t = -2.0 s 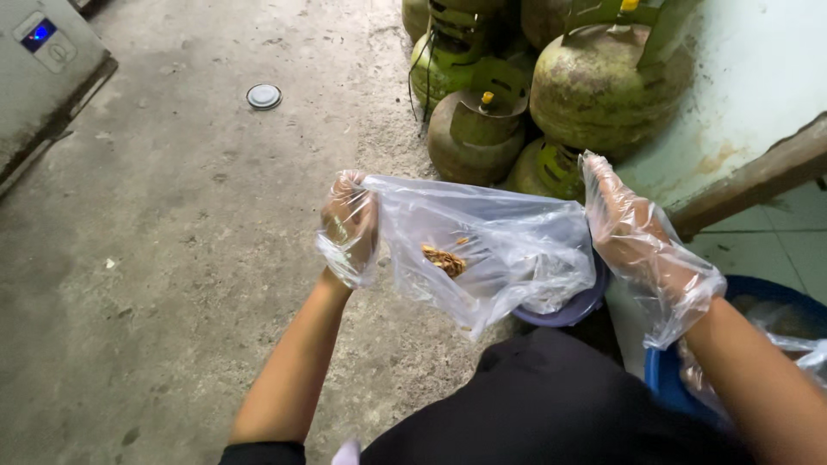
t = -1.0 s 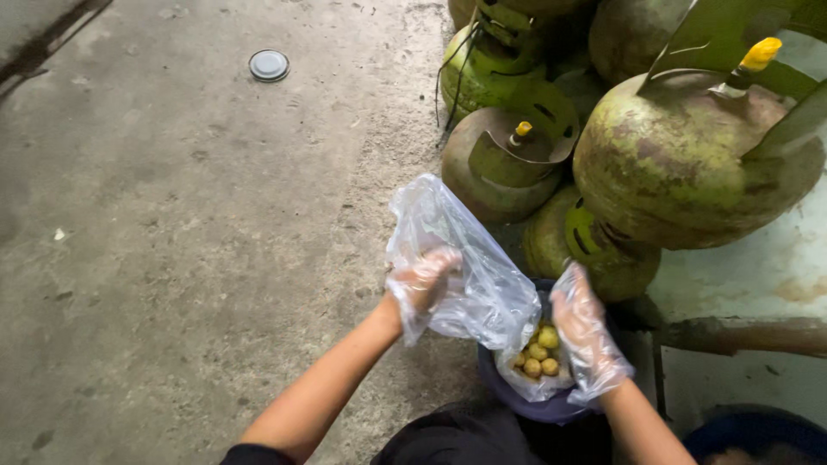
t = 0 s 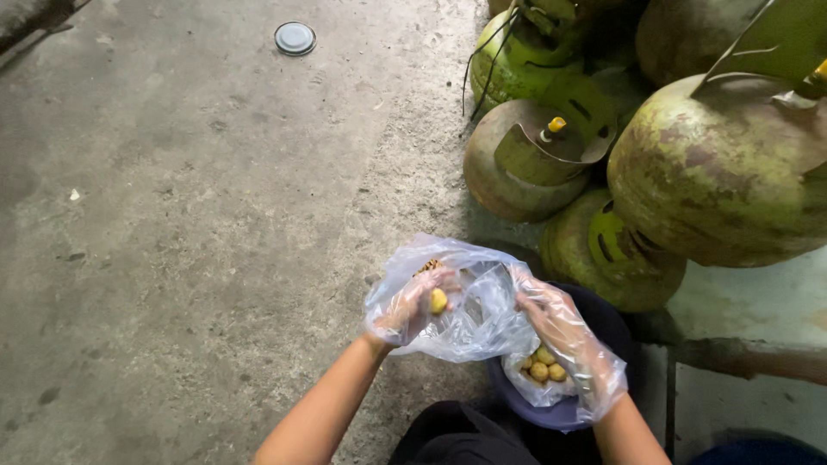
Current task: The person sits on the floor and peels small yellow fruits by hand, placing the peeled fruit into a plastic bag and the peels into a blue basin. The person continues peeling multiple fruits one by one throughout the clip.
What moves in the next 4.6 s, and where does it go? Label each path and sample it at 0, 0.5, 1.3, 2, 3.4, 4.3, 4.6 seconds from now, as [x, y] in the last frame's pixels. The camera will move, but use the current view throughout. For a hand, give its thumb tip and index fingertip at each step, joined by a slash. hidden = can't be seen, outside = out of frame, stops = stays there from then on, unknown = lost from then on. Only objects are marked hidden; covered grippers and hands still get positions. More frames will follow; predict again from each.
left hand: [435, 288]/[452, 279] [433, 298]/[453, 291] [441, 306]/[454, 292] [443, 311]/[446, 296] [451, 318]/[447, 291] [448, 318]/[445, 307] [449, 321]/[447, 309]
right hand: [516, 303]/[510, 281] [493, 321]/[484, 305] [464, 332]/[461, 305] [460, 338]/[454, 306] [473, 331]/[467, 313] [463, 336]/[455, 311] [466, 338]/[458, 312]

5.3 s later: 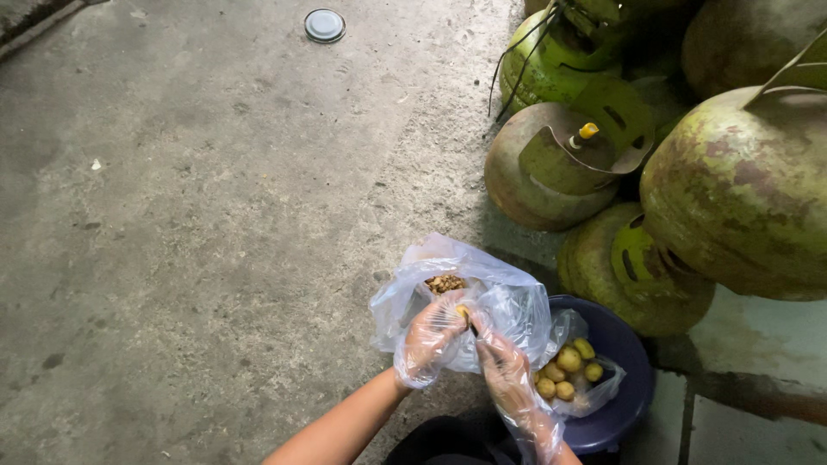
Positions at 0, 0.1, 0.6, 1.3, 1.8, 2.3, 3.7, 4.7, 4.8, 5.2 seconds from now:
small yellow fruit: [461, 313] [461, 313] [462, 316] [477, 331] [445, 316] [447, 332] [442, 337] stops
small paring knife: [472, 327] [471, 328] [472, 333] [483, 318] [487, 316] [480, 323] hidden hidden hidden hidden
left hand: [463, 324]/[464, 297] [464, 324]/[464, 298] [457, 319]/[464, 303] [467, 330]/[466, 318] [439, 318]/[447, 310] [442, 329]/[449, 321] [443, 324]/[453, 321] [437, 325]/[448, 319] [436, 325]/[449, 319] [436, 327]/[448, 326]
right hand: [478, 346]/[475, 321] [477, 347]/[474, 322] [480, 348]/[474, 327] [486, 333]/[481, 317] [499, 346]/[493, 318] [489, 336]/[485, 317] [475, 342]/[463, 322] [474, 330]/[462, 318] [475, 330]/[462, 318] [485, 319]/[468, 311]

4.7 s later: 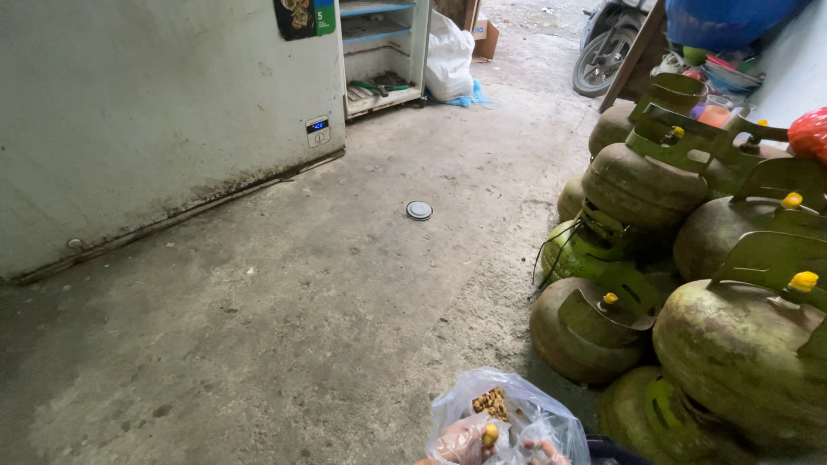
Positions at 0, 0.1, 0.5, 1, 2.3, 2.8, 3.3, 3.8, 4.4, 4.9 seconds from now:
small yellow fruit: [490, 434] [492, 435] [493, 437] [505, 431] [512, 428] [524, 434] [505, 436] [513, 434] [510, 439] [507, 441]
small paring knife: hidden hidden hidden [537, 452] [524, 435] [532, 439] [518, 447] [520, 437] stops
left hand: [490, 421]/[500, 420] [490, 421]/[500, 421] [490, 423]/[500, 427] [496, 428]/[507, 422] [503, 427]/[517, 428] [517, 433]/[533, 429] [495, 424]/[513, 432] [503, 426]/[515, 428] [503, 433]/[505, 428] [499, 426]/[510, 429]
right hand: [524, 433]/[512, 422] [524, 433]/[512, 423] [533, 430]/[517, 423] [540, 458]/[531, 442] [532, 448]/[526, 441] [536, 454]/outside [526, 464]/outside [528, 455]/[525, 434] [527, 448]/[524, 438] [546, 436]/[536, 424]

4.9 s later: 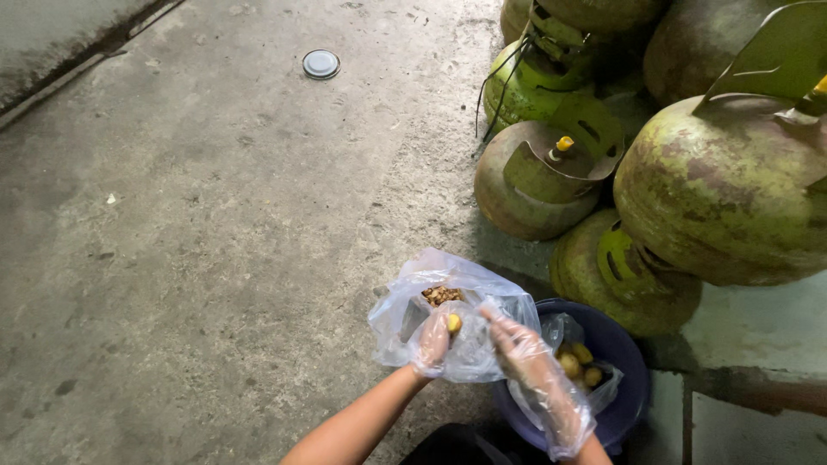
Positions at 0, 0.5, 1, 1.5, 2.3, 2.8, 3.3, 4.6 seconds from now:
small yellow fruit: [454, 323] [460, 323] [461, 321] [470, 325] [467, 323] stops
left hand: [444, 311]/[457, 310] [451, 308]/[469, 316] [454, 314]/[460, 305] [468, 320]/[472, 316] [453, 307]/[469, 315] [457, 312]/[469, 314] [456, 311]/[461, 306] [450, 309]/[464, 311]
right hand: [489, 332]/[480, 317] [477, 346]/[473, 357] [475, 346]/[477, 341] [481, 337]/[476, 328] [481, 350]/[478, 337] [480, 351]/[481, 348] [478, 347]/[477, 340] [478, 336]/[473, 319]

